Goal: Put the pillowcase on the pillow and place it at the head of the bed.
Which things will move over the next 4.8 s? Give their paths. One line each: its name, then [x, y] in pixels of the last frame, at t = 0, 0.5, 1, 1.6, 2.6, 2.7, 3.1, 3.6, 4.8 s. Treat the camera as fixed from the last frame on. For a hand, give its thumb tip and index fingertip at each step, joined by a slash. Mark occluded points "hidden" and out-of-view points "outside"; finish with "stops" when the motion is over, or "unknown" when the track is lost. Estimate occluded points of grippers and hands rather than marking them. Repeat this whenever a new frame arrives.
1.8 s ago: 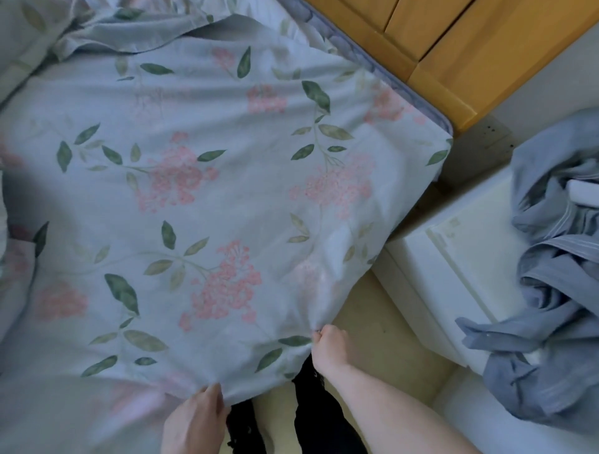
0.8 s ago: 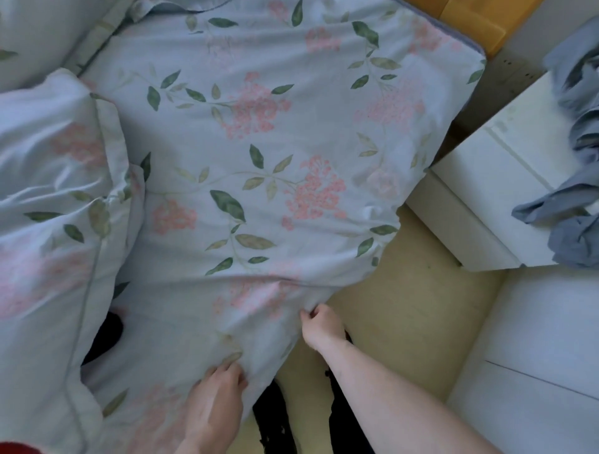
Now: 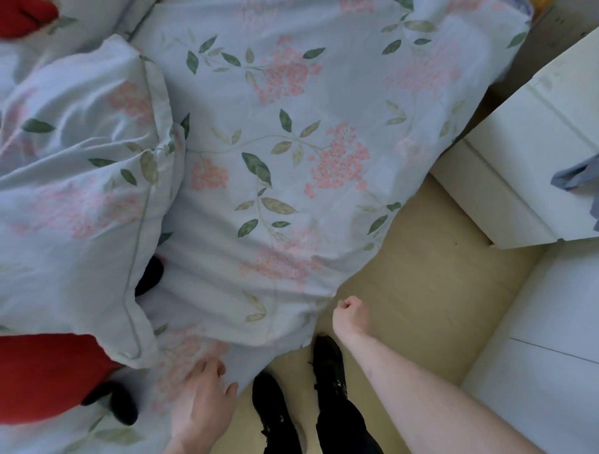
floral bed sheet: [295, 164] [271, 209] [213, 309] [155, 396] outside outside outside outside outside
left hand: [237, 380]/[227, 370] [190, 413]/[182, 415] outside outside outside outside outside outside outside
right hand: [343, 306]/[341, 313] [242, 360]/[246, 377] [231, 432]/outside outside outside outside outside outside outside

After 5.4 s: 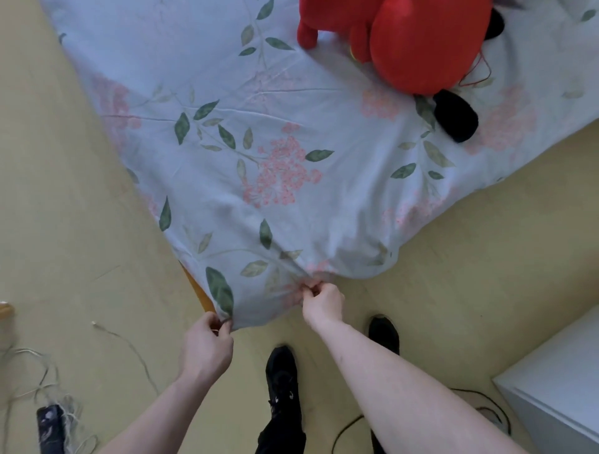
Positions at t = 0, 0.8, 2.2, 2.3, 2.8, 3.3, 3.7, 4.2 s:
floral bed sheet: [290, 140] [279, 135] outside stops
left hand: [224, 320]/[228, 327] [214, 309]/[201, 302] outside outside unknown
right hand: [303, 287]/[301, 293] [305, 278]/[310, 281] outside outside unknown

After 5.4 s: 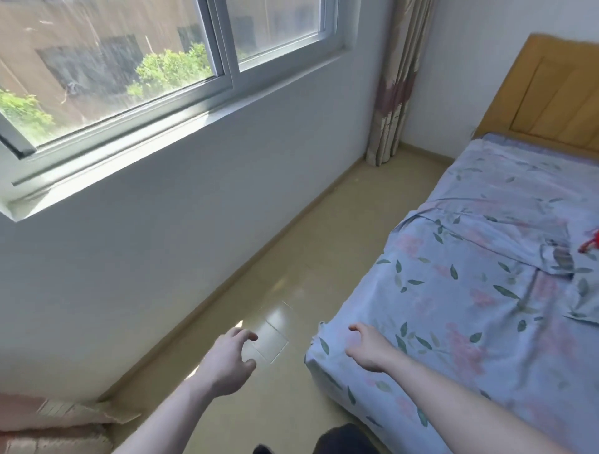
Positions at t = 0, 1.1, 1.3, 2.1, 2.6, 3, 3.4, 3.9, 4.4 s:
floral bed sheet: [496, 300] [496, 300] [496, 300] [496, 300] [496, 300] [496, 300] [496, 300] [502, 299] [512, 288]
left hand: [249, 354]/[257, 334] [328, 213]/[338, 208] [338, 201]/[348, 199] [376, 160]/[386, 162] [430, 153]/[437, 156] [452, 176]/[456, 180] [458, 205]/[462, 206] [459, 189]/[457, 189] [476, 171]/[473, 179]
right hand: [350, 345]/[350, 323] [364, 247]/[375, 244] [372, 235]/[384, 234] [400, 192]/[413, 197] [449, 183]/[458, 190] [474, 192]/[482, 199] [467, 210]/[475, 216] [488, 202]/[484, 213] [484, 182]/[479, 191]

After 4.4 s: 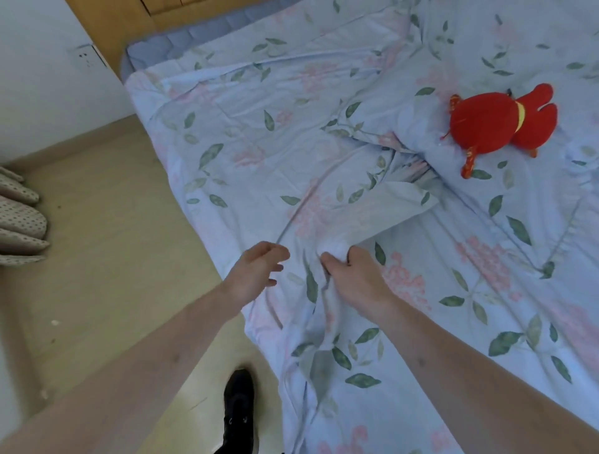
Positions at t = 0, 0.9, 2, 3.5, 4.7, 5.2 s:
floral bed sheet: [393, 239] [352, 121] [266, 55] [133, 76] [177, 77] [191, 90]
left hand: [289, 254]/[292, 256] [92, 74]/[103, 78] [105, 40]/[106, 49] [48, 107]/[48, 111] [105, 152]/[104, 157] [169, 178]/[170, 177]
right hand: [325, 251]/[332, 267] [187, 209]/[198, 202] [229, 100]/[231, 94] [123, 53]/[126, 59] [143, 97]/[139, 87] [158, 154]/[168, 148]

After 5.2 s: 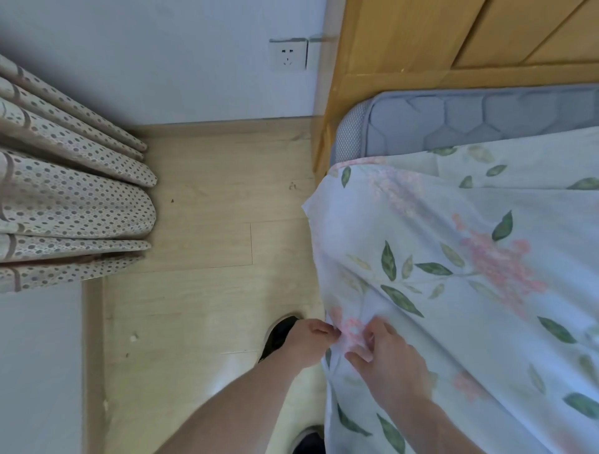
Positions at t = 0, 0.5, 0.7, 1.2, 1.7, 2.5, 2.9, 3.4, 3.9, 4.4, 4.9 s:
floral bed sheet: [468, 300] [481, 308] [482, 310] [488, 329] [506, 354] [493, 400] [478, 405] [479, 414] [494, 422] outside outside
left hand: [334, 340]/[336, 337] [335, 334]/[337, 337] [324, 333]/[330, 335] [323, 403]/[320, 369] [331, 412]/[315, 393] [345, 450]/outside outside outside outside outside outside
right hand: [351, 346]/[368, 339] [372, 351]/[381, 350] [378, 354]/[378, 361] [364, 370]/[369, 381] [383, 453]/[395, 436] outside outside outside outside outside outside

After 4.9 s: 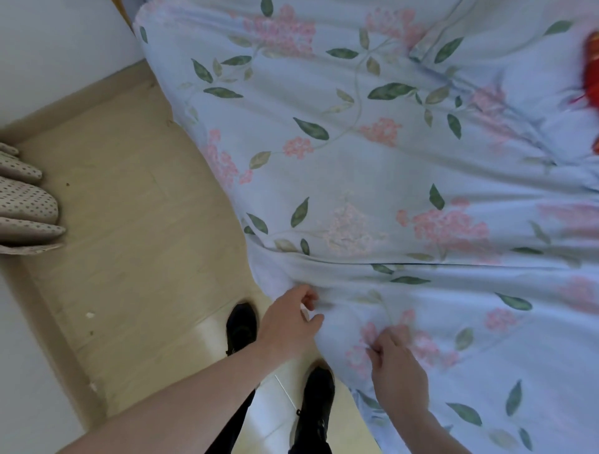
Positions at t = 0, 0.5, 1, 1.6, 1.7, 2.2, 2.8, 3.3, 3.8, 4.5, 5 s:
floral bed sheet: [421, 215] [448, 232] [444, 255] [485, 293] [485, 293] [485, 293] [501, 313] [486, 321] [496, 329] [536, 379] [536, 373]
left hand: [320, 315]/[315, 302] [339, 362]/[344, 361] [325, 379]/[328, 381] outside outside outside outside outside outside outside outside
right hand: [372, 347]/[376, 356] [379, 414]/[385, 425] [380, 435]/[382, 449] outside outside outside outside outside outside outside outside

